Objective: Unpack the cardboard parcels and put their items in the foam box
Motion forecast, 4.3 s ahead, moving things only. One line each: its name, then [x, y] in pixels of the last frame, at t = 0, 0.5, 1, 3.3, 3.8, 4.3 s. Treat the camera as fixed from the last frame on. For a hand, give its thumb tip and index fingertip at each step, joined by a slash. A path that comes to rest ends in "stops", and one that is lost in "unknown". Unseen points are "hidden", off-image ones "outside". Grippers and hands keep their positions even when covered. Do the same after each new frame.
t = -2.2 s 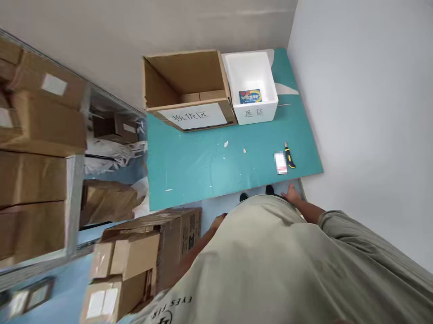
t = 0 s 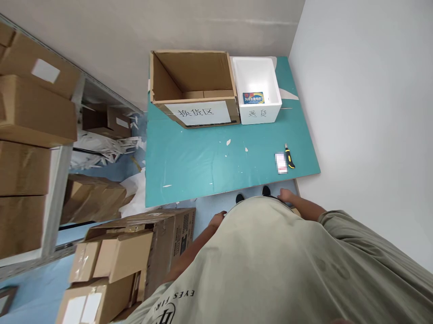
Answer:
small cardboard parcel with center seam: [131, 254] [131, 254] [131, 254] [132, 254] [109, 267] [73, 250]
right hand: [278, 197]/[280, 196] [270, 193]/[272, 193] [270, 188]/[271, 187] unknown

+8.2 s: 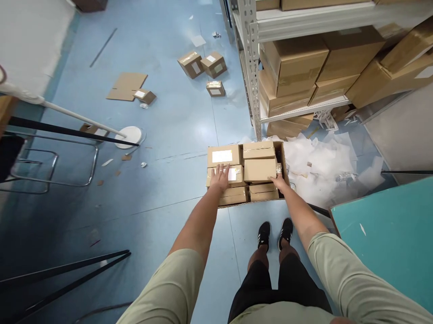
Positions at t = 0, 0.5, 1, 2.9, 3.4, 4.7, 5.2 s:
plain cardboard parcel: [260, 170] [262, 179] [263, 181] outside outside outside outside
cardboard parcel with white label: [225, 176] [227, 186] [220, 193] [376, 235] [378, 221] [374, 216] [374, 216]
left hand: [231, 184]/[228, 164] [233, 197]/[235, 178] [231, 202]/[230, 180] [348, 226]/[372, 218] [355, 217]/[374, 208] [373, 268]/[423, 267] [371, 280]/[411, 280]
right hand: [267, 176]/[272, 172] [270, 179]/[273, 175] [274, 179]/[277, 170] outside [405, 287]/outside outside/[429, 323] outside

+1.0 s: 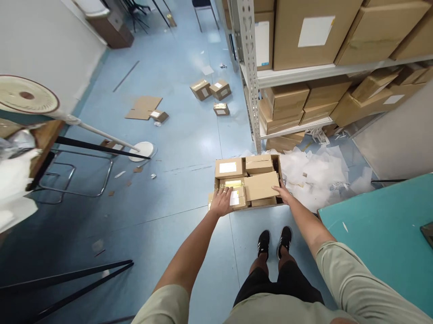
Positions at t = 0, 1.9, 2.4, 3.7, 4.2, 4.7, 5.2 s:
plain cardboard parcel: [262, 186] outside outside outside stops
cardboard parcel with white label: [227, 198] [352, 228] [356, 218] stops
left hand: [234, 207]/[234, 188] [335, 226]/[356, 219] [342, 218]/[358, 210] [359, 264]/[401, 260] [359, 276]/[395, 275] [346, 274]/[371, 274] [351, 267]/[375, 271]
right hand: [272, 186]/[275, 179] [420, 302]/outside [386, 278]/[423, 287] outside/[413, 315] outside outside outside

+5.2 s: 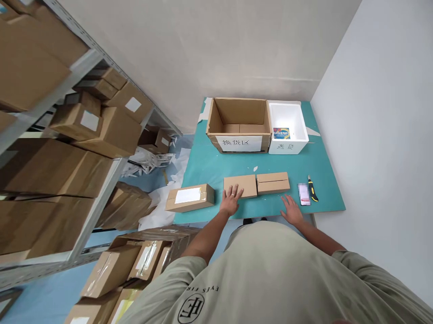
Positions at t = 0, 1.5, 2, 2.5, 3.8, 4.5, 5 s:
yellow and black utility knife: [312, 189] hidden [309, 187] hidden [269, 182] [274, 182] [293, 181]
left hand: [237, 205]/[243, 189] [257, 193]/[257, 174] [258, 195]/[254, 174] [255, 190]/[250, 185] [261, 188]/[258, 195] stops

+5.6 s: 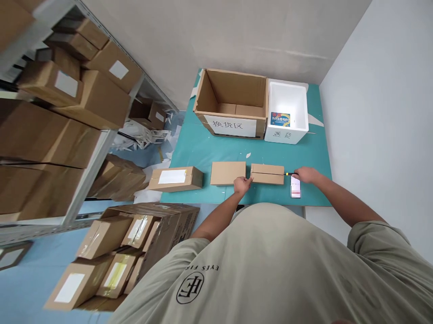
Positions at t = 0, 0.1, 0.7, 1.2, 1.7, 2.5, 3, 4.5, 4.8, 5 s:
yellow and black utility knife: [292, 174] [293, 174] [300, 175] [294, 186] [291, 187] [293, 196] [293, 197] [296, 184] stops
left hand: [252, 177]/[249, 185] [252, 177]/[249, 185] [252, 177]/[248, 185] [251, 177]/[248, 183] [256, 183]/[260, 162] [256, 183]/[260, 163] [257, 184]/[260, 164] [274, 175]/[263, 158] [268, 187]/[275, 165] [260, 183]/[268, 164]
right hand: [292, 175]/[296, 178] [293, 175]/[297, 179] [298, 177]/[303, 184] [292, 177]/[291, 187] [290, 178]/[289, 187] [290, 188]/[291, 196] [291, 189]/[291, 198] [294, 176]/[293, 185] stops

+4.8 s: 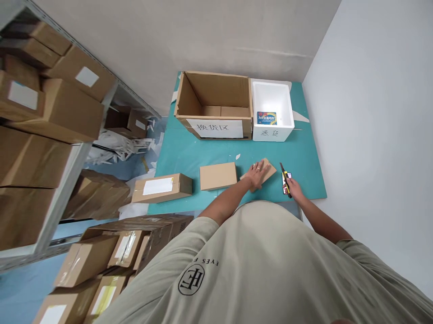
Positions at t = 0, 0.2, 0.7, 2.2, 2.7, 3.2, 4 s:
yellow and black utility knife: [286, 180] [286, 182] [278, 181] [283, 192] [306, 177] [305, 180] [304, 185]
left hand: [261, 186]/[265, 164] [252, 184]/[258, 164] [249, 185]/[257, 164] [250, 185]/[257, 164] [250, 184]/[251, 175] [246, 186]/[248, 175] [251, 184]/[250, 175]
right hand: [285, 174]/[285, 182] [284, 176]/[285, 183] [275, 177]/[277, 182] [280, 186]/[282, 191] [305, 181]/[307, 176] unknown

